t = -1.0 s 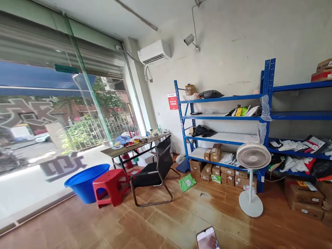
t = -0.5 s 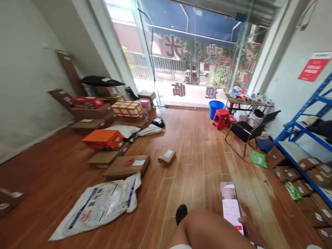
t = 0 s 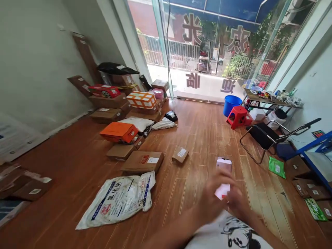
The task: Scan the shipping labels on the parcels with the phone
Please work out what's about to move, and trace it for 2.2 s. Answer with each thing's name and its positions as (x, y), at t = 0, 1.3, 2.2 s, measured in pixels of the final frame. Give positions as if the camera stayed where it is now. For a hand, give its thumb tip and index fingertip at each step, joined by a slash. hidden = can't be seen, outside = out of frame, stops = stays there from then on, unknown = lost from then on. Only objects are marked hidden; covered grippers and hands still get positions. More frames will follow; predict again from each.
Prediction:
left hand: (234, 200)/(237, 196) (198, 158)/(196, 156) (202, 167)/(197, 157)

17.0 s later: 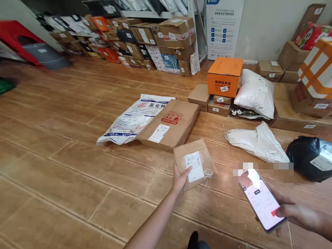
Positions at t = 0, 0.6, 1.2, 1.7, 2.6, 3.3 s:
smartphone: hidden (206, 169) (200, 166) (199, 166) (208, 168) (213, 169)
small brown cardboard parcel: (195, 164) (201, 146) stops
left hand: (191, 166)/(180, 160) (177, 184)/(177, 181) (179, 186)/(180, 184) (179, 186)/(181, 185) (185, 185)/(186, 184) (187, 186)/(188, 184)

